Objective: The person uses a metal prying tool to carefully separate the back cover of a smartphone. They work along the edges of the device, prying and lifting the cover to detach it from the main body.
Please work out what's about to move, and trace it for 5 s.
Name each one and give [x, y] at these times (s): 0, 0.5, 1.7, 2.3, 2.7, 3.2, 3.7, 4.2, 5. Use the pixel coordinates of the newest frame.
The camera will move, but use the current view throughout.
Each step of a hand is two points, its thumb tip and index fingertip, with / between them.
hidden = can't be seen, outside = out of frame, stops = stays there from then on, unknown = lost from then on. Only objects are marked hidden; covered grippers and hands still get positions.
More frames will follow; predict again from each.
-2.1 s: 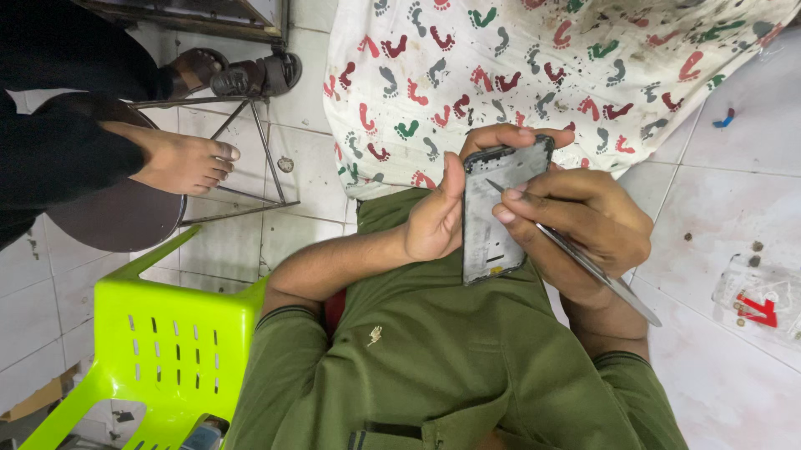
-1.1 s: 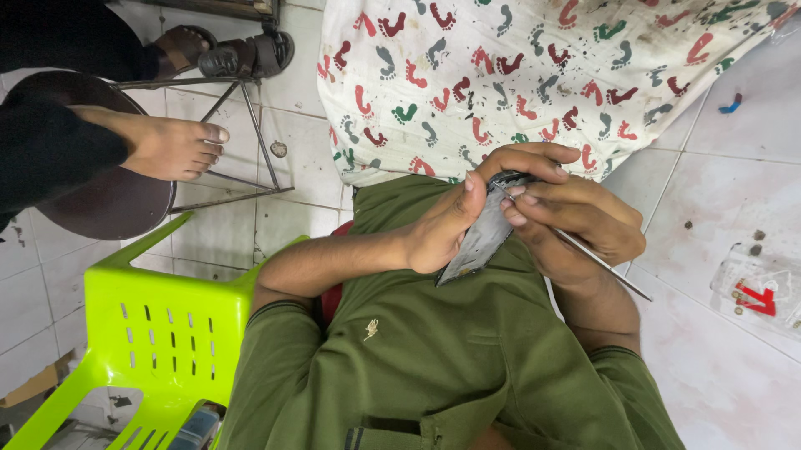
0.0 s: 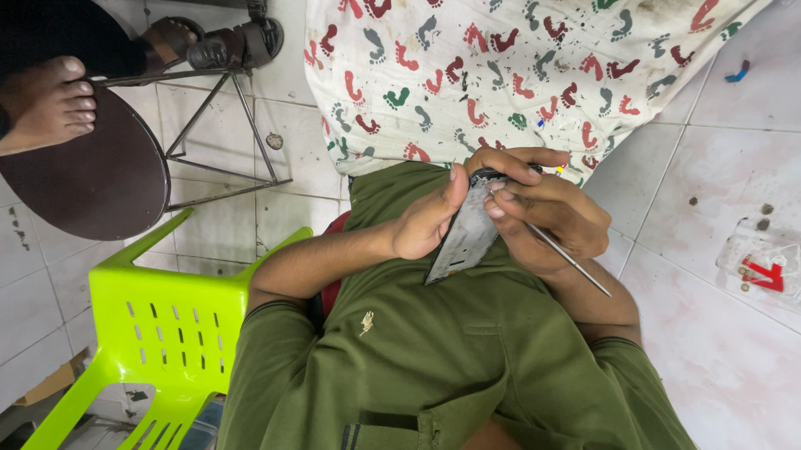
smartphone with grey exposed panel: [466, 231] [466, 231] [467, 235] [465, 234] [469, 236] [470, 241] [463, 219] [463, 222] [474, 212]
flat metal prying tool: [553, 245] [554, 243] [547, 246] [550, 244] [554, 249] [559, 257] [556, 287] [540, 270] [484, 235]
left hand: [449, 167]/[528, 187] [450, 166]/[532, 181] [451, 182]/[521, 183] [452, 186]/[525, 182] [456, 190]/[515, 183] [463, 210]/[530, 196] [431, 181]/[497, 176] [437, 204]/[508, 184] [485, 235]/[511, 208]
right hand: [494, 204]/[508, 198] [497, 206]/[504, 198] [491, 204]/[501, 201] [493, 208]/[506, 203] [497, 210]/[509, 215] [497, 228]/[513, 227] [506, 256]/[521, 243] [555, 268]/[527, 246] [494, 241]/[497, 236]

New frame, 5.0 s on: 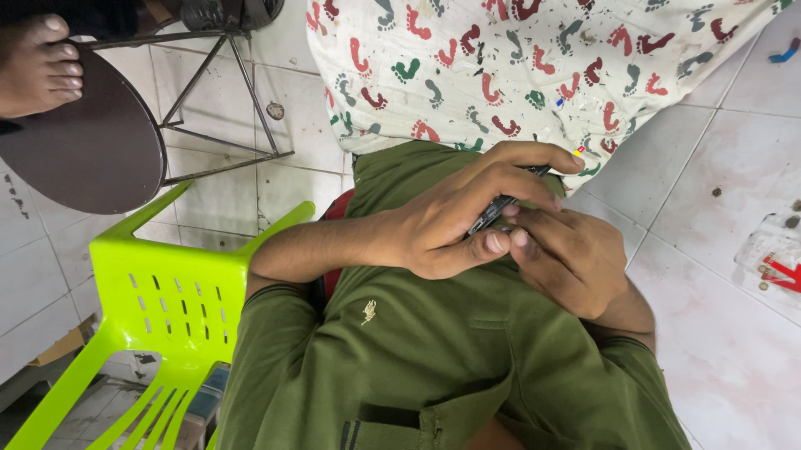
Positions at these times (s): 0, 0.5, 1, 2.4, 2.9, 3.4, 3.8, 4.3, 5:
smartphone with grey exposed panel: [497, 209] [500, 225] [496, 225] [502, 224] [495, 224] [497, 234] [502, 229] [509, 214] [507, 216]
flat metal prying tool: [503, 229] [500, 244] [498, 239] [507, 233] hidden hidden hidden [595, 236] [563, 225]
left hand: [509, 237]/[539, 205] [503, 257]/[551, 220] [501, 251]/[548, 220] [518, 247]/[542, 218] [521, 242]/[540, 222] [522, 253]/[551, 227] [526, 256]/[553, 222] [552, 264]/[562, 182] [548, 255]/[559, 189]
right hand: [513, 235]/[518, 231] [512, 250]/[515, 244] [505, 243]/[513, 239] [513, 236]/[523, 236] [513, 231]/[525, 227] [523, 241]/[532, 237] [522, 238]/[539, 234] [539, 208]/[560, 191] [534, 209]/[542, 189]

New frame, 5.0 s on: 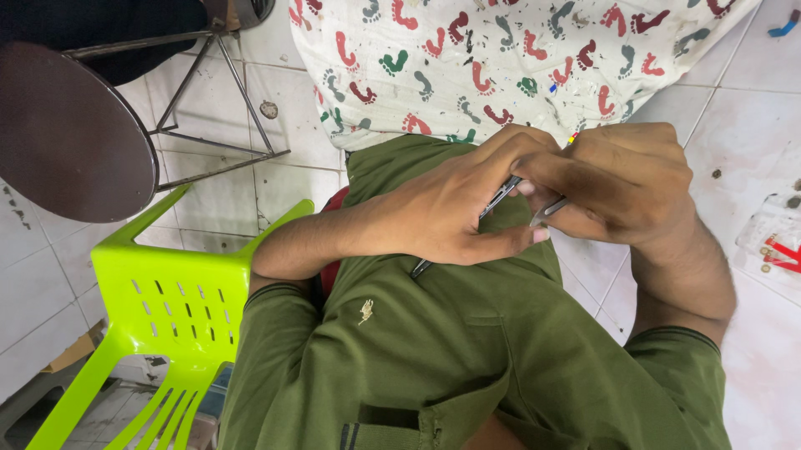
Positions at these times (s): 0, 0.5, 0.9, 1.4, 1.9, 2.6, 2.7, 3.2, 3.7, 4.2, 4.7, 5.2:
smartphone with grey exposed panel: [497, 199] [506, 197] [485, 172] [491, 178] [487, 186] [493, 199] [493, 196] [500, 197] [503, 200] [495, 205] [489, 204] [489, 195]
flat metal prying tool: [554, 206] [589, 202] [539, 159] [510, 183] [553, 202] [522, 200] [519, 197] hidden hidden hidden hidden hidden
left hand: [540, 237]/[549, 168] [533, 225]/[550, 154] [519, 189]/[530, 144] [516, 197]/[537, 153] [514, 200]/[530, 163] [525, 217]/[542, 177] [525, 214]/[539, 172] [522, 221]/[540, 174] [520, 220]/[535, 177] [519, 218]/[530, 181] [522, 212]/[533, 178] [522, 208]/[535, 172]
right hand: [524, 191]/[532, 170] [538, 166]/[537, 159] [532, 163]/[547, 143] [517, 184]/[534, 177] [511, 199]/[530, 187] [517, 197]/[541, 190] [516, 193]/[539, 185] [519, 196]/[537, 192] [511, 207]/[536, 194] [512, 201]/[535, 194] [519, 192]/[535, 189] [521, 187]/[540, 188]

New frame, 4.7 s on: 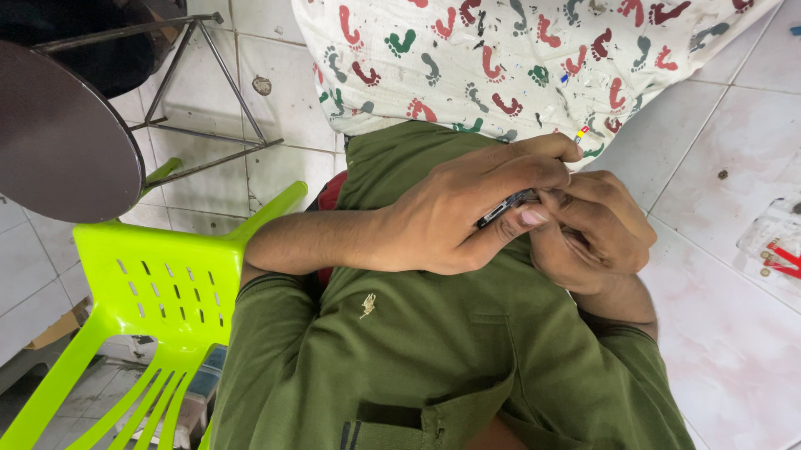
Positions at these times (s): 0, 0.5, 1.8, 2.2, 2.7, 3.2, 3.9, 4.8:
smartphone with grey exposed panel: [503, 207] [503, 198] [506, 203] [507, 186] [506, 180] [507, 182] [471, 217] [513, 199]
flat metal prying tool: hidden hidden hidden [571, 197] [628, 195] [605, 204] [614, 198] [530, 206]
left hand: [539, 218]/[550, 181] [539, 214]/[553, 176] [543, 214]/[560, 183] [551, 240]/[561, 163] [554, 221]/[567, 146] [550, 233]/[575, 148] [438, 84]/[551, 159] [476, 190]/[571, 166]
right hand: [532, 194]/[549, 191] [534, 188]/[553, 190] [534, 194]/[557, 194] [534, 203]/[587, 177] [536, 192]/[540, 160] [589, 158]/[595, 160] [717, 259]/[673, 219] [527, 199]/[558, 195]

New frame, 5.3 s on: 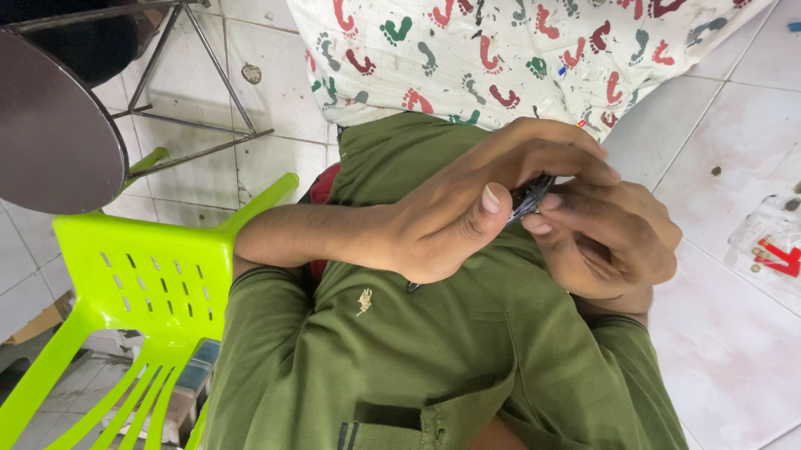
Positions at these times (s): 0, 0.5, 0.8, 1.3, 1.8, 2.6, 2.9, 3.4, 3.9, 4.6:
smartphone with grey exposed panel: [528, 199] [534, 201] [540, 208] [541, 198] [541, 182] [540, 176] [538, 175] [551, 159] [546, 166] [496, 215]
flat metal prying tool: hidden hidden hidden hidden hidden hidden hidden [656, 215] [622, 220] [553, 198]
left hand: [497, 196]/[578, 156] [504, 198]/[590, 178] [511, 198]/[600, 197] [519, 186]/[596, 191] [526, 173]/[589, 163] [517, 168]/[575, 151] [514, 172]/[578, 153] [532, 163]/[580, 150] [528, 165]/[576, 150] [491, 150]/[577, 160]
right hand: [529, 208]/[565, 200] [531, 200]/[566, 211] [535, 213]/[556, 224] [533, 215]/[553, 209] [544, 195]/[562, 187] [562, 183]/[579, 166] [551, 178]/[579, 168] [560, 189]/[568, 179] [541, 172]/[570, 170] [543, 199]/[575, 202]

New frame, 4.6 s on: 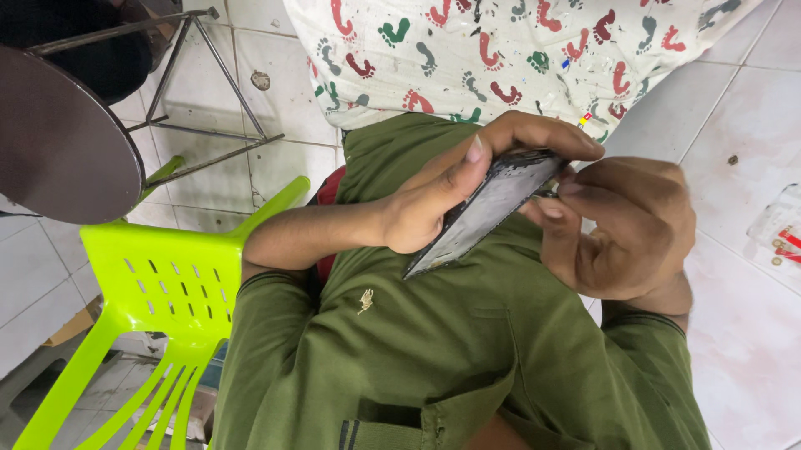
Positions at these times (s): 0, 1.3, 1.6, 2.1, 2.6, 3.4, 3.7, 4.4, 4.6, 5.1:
smartphone with grey exposed panel: [484, 212] [483, 223] [481, 223] [485, 227] [481, 224] [514, 198] [521, 197] [521, 195] [518, 193] [526, 182]
flat metal prying tool: [548, 194] [504, 214] [501, 212] [499, 210] [497, 205] [502, 225] [509, 227] [525, 213] [523, 211] [533, 202]
left hand: [473, 148]/[567, 154] [485, 176]/[559, 183] [477, 174]/[546, 183] [482, 184]/[532, 186] [477, 200]/[517, 165] [483, 200]/[545, 173] [490, 206]/[551, 172] [491, 196]/[549, 171] [492, 193]/[547, 170] [492, 189]/[549, 153]
right hand: [539, 195]/[569, 198] [521, 196]/[534, 209] [516, 196]/[527, 210] [515, 188]/[536, 206] [495, 189]/[513, 194] [501, 231]/[531, 213] [506, 233]/[535, 218] [524, 218]/[615, 173] [524, 219]/[616, 173] [530, 213]/[610, 211]

